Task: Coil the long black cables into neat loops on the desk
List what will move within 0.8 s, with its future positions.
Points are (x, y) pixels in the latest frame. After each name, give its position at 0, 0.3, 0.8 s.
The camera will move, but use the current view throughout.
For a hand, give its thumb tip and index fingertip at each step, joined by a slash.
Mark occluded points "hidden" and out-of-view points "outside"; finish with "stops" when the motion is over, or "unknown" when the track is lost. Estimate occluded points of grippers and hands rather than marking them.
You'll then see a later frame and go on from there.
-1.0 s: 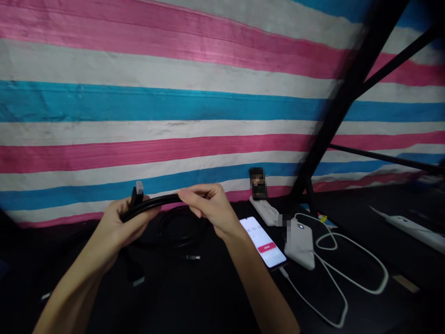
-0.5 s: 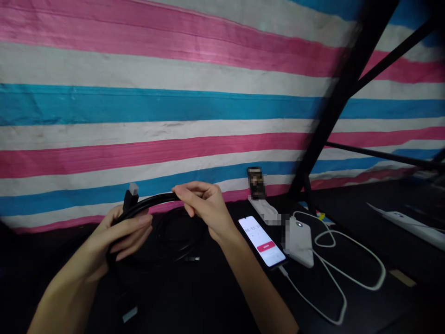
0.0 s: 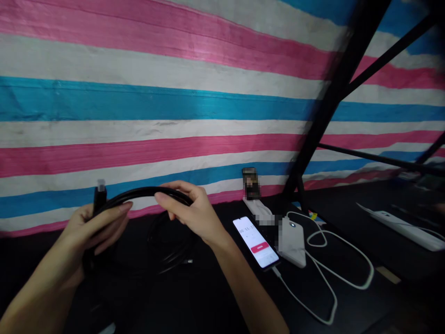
long black cable: (136, 195) (161, 209) (171, 224)
left hand: (130, 212)/(96, 237) (146, 196)/(133, 213) (162, 225)/(150, 238)
right hand: (154, 196)/(153, 193) (184, 207)/(182, 207) (194, 217)/(192, 219)

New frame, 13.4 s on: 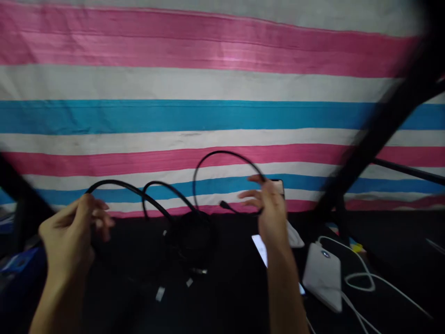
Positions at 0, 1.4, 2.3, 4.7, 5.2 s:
long black cable: (163, 199) (151, 214) (168, 190) (141, 208) (141, 204)
right hand: (265, 180)/(251, 180) (153, 233)/(164, 218) (170, 231)/(158, 238) (189, 226)/(175, 207) (269, 200)/(281, 198)

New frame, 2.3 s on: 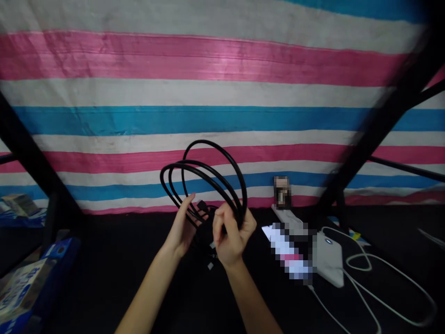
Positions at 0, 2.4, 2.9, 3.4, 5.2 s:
long black cable: (205, 181) (191, 193) (185, 192) (180, 191) (202, 198)
right hand: (222, 207)/(212, 213) (230, 206)/(211, 195) (279, 195)/(289, 193) (270, 193)/(280, 192) (241, 183)/(230, 189)

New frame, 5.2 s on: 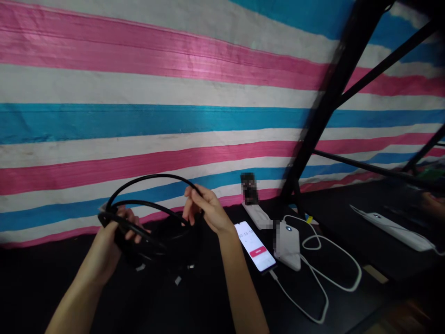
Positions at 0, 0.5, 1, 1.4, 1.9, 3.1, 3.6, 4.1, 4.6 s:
long black cable: (149, 212) (164, 223) (149, 239) (149, 222) (159, 219) (176, 183) (160, 199) (180, 227) (174, 236)
left hand: (133, 208)/(130, 223) (131, 247)/(129, 239) (99, 249)/(113, 229) (135, 219)/(140, 200) (136, 217)/(137, 197) (153, 210)/(167, 216) (136, 207)/(142, 223) (165, 229)/(160, 226) (147, 223)/(144, 221)
right hand: (191, 190)/(182, 197) (211, 177)/(197, 172) (210, 183)/(196, 184) (172, 202)/(151, 208) (175, 224)/(166, 205) (194, 200)/(194, 220) (177, 193)/(189, 179) (188, 213)/(190, 211) (190, 212)/(191, 208)

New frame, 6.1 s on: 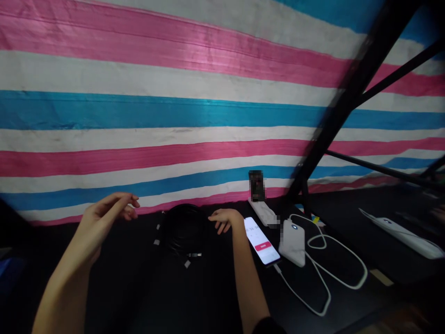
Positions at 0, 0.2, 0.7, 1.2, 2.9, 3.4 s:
long black cable: (183, 229) (183, 229) (174, 233) (124, 254) (120, 252) (120, 252)
long black cable: (183, 225) (183, 225) (174, 229) (123, 251) (122, 244) (105, 235)
black cable with silver plug: (184, 235) (184, 235) (175, 239) (122, 263) (118, 261) (118, 261)
left hand: (133, 195)/(135, 200) (131, 195)/(134, 202) (127, 196)/(132, 204) (128, 195)/(132, 203) (146, 224)/(137, 237) (80, 202)/(80, 221)
right hand: (208, 217)/(210, 219) (203, 220)/(206, 221) (194, 230)/(200, 233) (154, 253)/(154, 237) (186, 256)/(185, 227) (176, 259)/(176, 228)

